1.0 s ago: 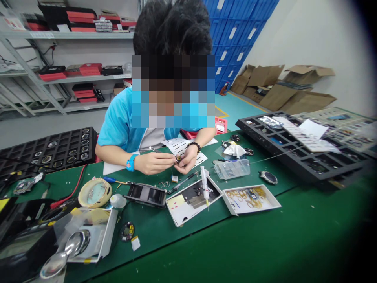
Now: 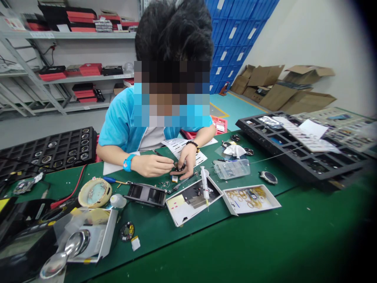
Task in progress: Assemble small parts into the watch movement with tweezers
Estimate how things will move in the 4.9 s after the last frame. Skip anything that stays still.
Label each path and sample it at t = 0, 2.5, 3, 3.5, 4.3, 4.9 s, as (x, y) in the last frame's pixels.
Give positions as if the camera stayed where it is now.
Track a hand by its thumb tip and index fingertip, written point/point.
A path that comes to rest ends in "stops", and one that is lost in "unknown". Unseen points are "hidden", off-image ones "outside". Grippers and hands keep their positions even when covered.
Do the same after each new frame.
left hand: (161, 173)/(169, 172) (173, 164)/(172, 168) (173, 168)/(172, 175) (170, 167)/(172, 171) stops

